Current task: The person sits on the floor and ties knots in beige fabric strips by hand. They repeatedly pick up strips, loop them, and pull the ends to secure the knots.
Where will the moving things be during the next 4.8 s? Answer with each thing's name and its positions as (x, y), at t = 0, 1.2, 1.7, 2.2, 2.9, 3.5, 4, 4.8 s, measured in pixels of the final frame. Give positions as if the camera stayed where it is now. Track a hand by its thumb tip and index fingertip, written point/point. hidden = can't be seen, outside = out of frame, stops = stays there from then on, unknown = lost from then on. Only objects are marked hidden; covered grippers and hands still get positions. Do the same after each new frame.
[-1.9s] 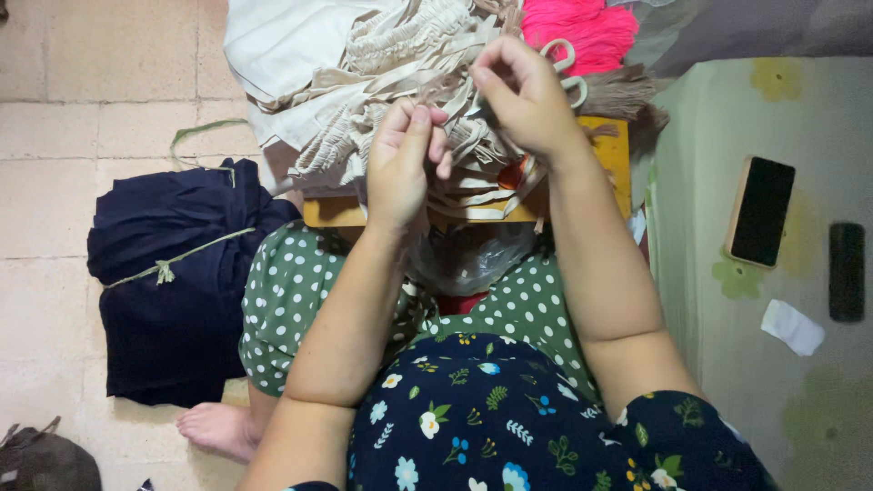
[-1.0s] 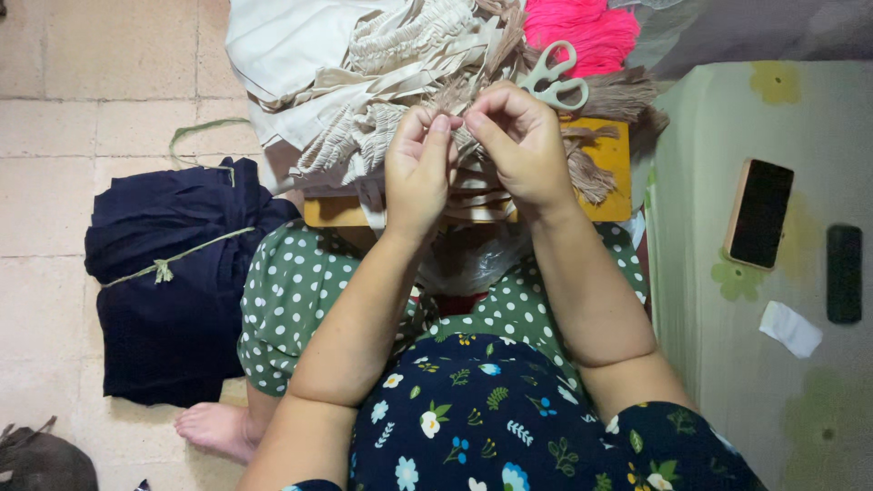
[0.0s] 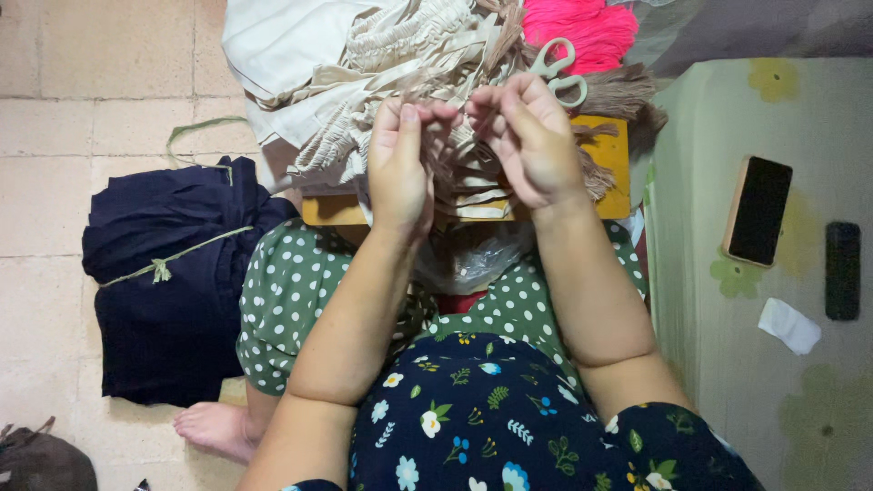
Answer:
brown thread tassel: (439, 109) (451, 141) (499, 138) (490, 156) (503, 124) (494, 127) (471, 138) (483, 134)
left hand: (410, 106)/(423, 119) (431, 115)/(479, 105) (475, 157)/(488, 178) (465, 197)/(502, 185) (474, 142)/(490, 165) (461, 142)/(475, 165) (460, 149)/(475, 170) (477, 144)/(478, 98)
right hand: (502, 93)/(505, 95) (469, 120)/(458, 114) (531, 141)/(508, 85) (507, 121)/(496, 111) (550, 110)/(530, 96) (536, 129)/(524, 94) (475, 131)/(472, 122) (480, 129)/(481, 130)

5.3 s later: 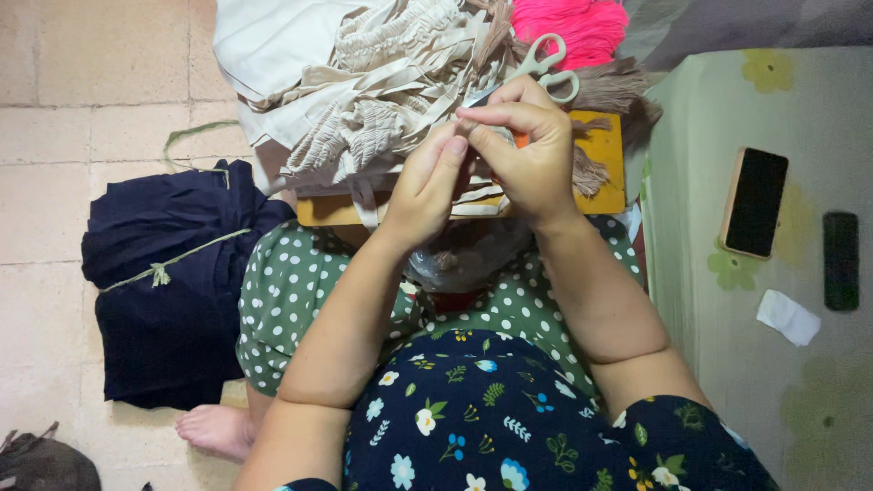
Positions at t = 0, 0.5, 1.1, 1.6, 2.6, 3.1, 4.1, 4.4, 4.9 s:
brown thread tassel: (465, 128) (470, 143) (489, 134) (551, 104) (482, 109) (473, 141) (478, 155) stops
beige fabric strap: hidden hidden (519, 177) (527, 170) (461, 133) (461, 147) (468, 154) (467, 153) (470, 160)
left hand: (461, 139)/(485, 125) (462, 155)/(476, 153) (484, 156)/(478, 126) (507, 196)/(511, 194) (453, 137)/(456, 138) (471, 151)/(465, 150) (475, 163)/(472, 158) (477, 158)/(469, 157) (480, 164)/(477, 153)
right hand: (460, 119)/(460, 110) (482, 137)/(476, 92) (511, 109)/(507, 109) (549, 86)/(544, 83) (504, 89)/(501, 85) (472, 134)/(464, 132) (488, 156)/(478, 137) (481, 163)/(489, 151) (484, 147)/(491, 135)

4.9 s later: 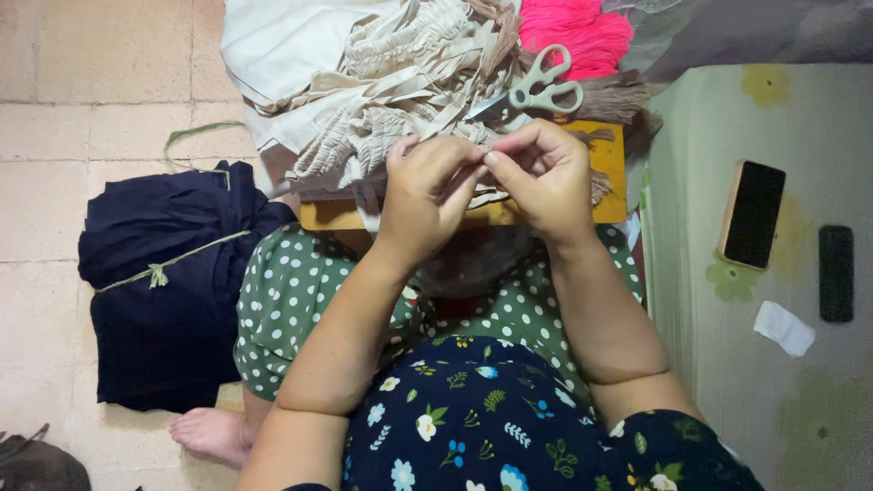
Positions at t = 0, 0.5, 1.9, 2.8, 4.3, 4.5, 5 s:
brown thread tassel: (484, 161) (476, 167) (469, 160) (462, 162) (470, 142) (469, 150) (458, 146)
beige fabric strap: (475, 168) (466, 169) (463, 162) (454, 167) (463, 153) (464, 158) (453, 151)
left hand: (484, 171)/(482, 161) (473, 171)/(473, 157) (466, 153)/(474, 173) (461, 171)/(464, 175) (467, 147)/(467, 155) (472, 152)/(468, 160) (453, 142)/(456, 149)
right hand: (487, 154)/(495, 142) (485, 162)/(476, 164) (484, 155)/(473, 162) (477, 148)/(475, 151) (480, 108)/(475, 118) (479, 116)/(467, 121) (483, 163)/(466, 155)

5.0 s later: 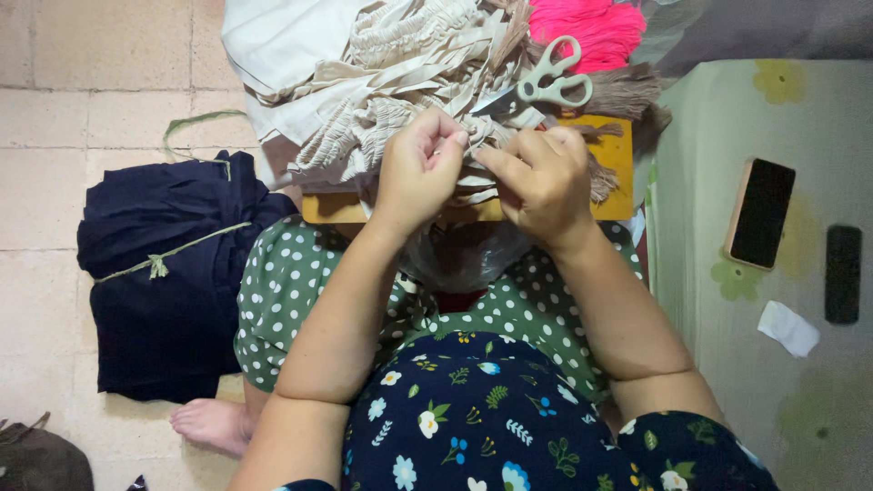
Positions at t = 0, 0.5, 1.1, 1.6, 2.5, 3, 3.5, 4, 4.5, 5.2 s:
brown thread tassel: (465, 142) (472, 144) (494, 156) (487, 153) (484, 141) (480, 147) (465, 152) (484, 155) (483, 162) (480, 171)
beige fabric strap: (461, 147) (465, 151) (486, 157) (480, 159) (463, 150) (459, 160) (460, 159) (476, 161) (473, 167) (471, 177)
left hand: (460, 137)/(463, 144) (461, 138)/(470, 143) (493, 158)/(499, 165) (481, 162)/(483, 167) (466, 170)/(459, 129) (475, 150)/(469, 151) (458, 147)/(462, 157) (483, 156)/(482, 154) (484, 164)/(481, 168) (478, 173)/(481, 176)
right hand: (491, 160)/(474, 151) (484, 150)/(469, 157) (493, 134)/(488, 134) (498, 139)/(482, 142) (488, 131)/(480, 139) (482, 127)/(478, 136) (478, 144)/(471, 146) (490, 143)/(486, 144) (486, 156)/(489, 155) (483, 163)/(476, 163)

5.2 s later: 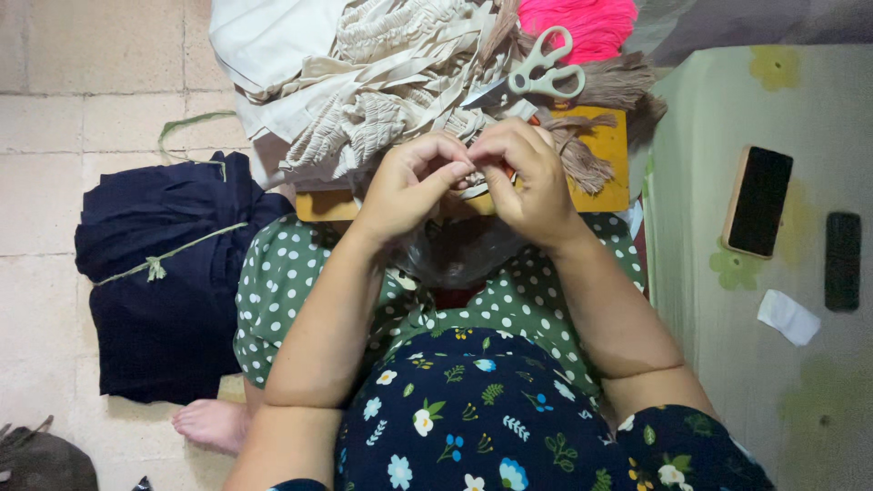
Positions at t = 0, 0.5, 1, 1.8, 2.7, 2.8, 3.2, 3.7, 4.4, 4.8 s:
brown thread tassel: (472, 165) (470, 163) (472, 156) (467, 156) (458, 157) (465, 156) (457, 153) stops
beige fabric strap: (464, 172) (464, 168) (465, 164) (473, 156) (464, 167) (470, 170) (465, 148) (460, 169) stops
left hand: (470, 168)/(474, 171) (468, 165)/(467, 173) (465, 157)/(464, 168) (455, 149)/(452, 160) (458, 135)/(464, 139) (465, 143)/(465, 143) (454, 145)/(457, 150) (460, 147)/(460, 152) (460, 151)/(463, 156) (454, 148)/(457, 152)
right hand: (474, 157)/(468, 157) (498, 137)/(489, 138) (475, 160)/(479, 140) (482, 142)/(479, 148) (466, 160)/(469, 162) (476, 159)/(477, 155) (489, 136)/(491, 134) (465, 155)/(471, 159) (462, 152)/(466, 156) (466, 151)/(474, 153)

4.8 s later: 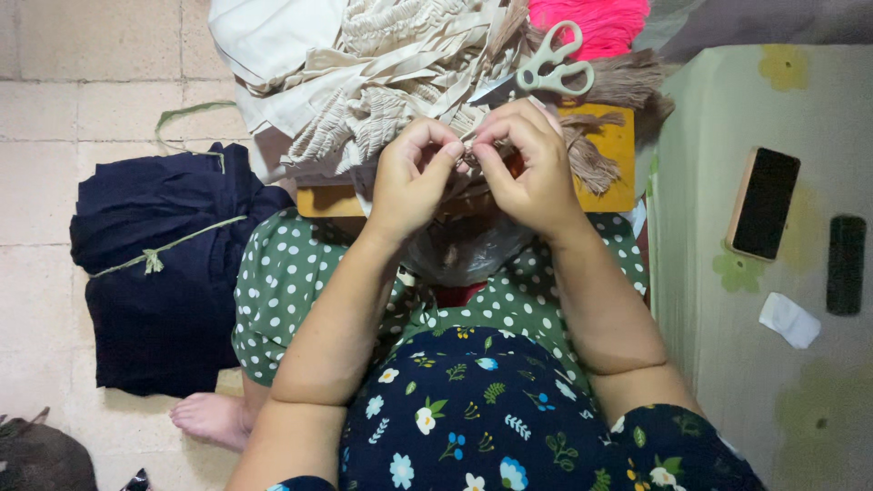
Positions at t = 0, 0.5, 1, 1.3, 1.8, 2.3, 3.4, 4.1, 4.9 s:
brown thread tassel: (464, 154) (448, 155) (442, 154) (451, 143) (482, 131) (493, 134) (491, 131) (480, 145) (464, 145)
beige fabric strap: (462, 164) (452, 164) (444, 165) (449, 157) (445, 152) (450, 178) (450, 145) stops
left hand: (460, 143)/(463, 147) (446, 142)/(451, 143) (430, 136)/(434, 144) (438, 128)/(439, 141) (457, 149)/(462, 154) (474, 179)/(461, 138) (466, 156)/(463, 138) (457, 157)/(462, 148) (458, 151)/(457, 153)
right hand: (473, 146)/(481, 148) (523, 120)/(525, 125) (489, 142)/(487, 150) (509, 120)/(502, 127) (532, 108)/(532, 80) (512, 103)/(498, 115) (511, 122)/(480, 107) (482, 146)/(482, 141) (475, 154)/(465, 140)

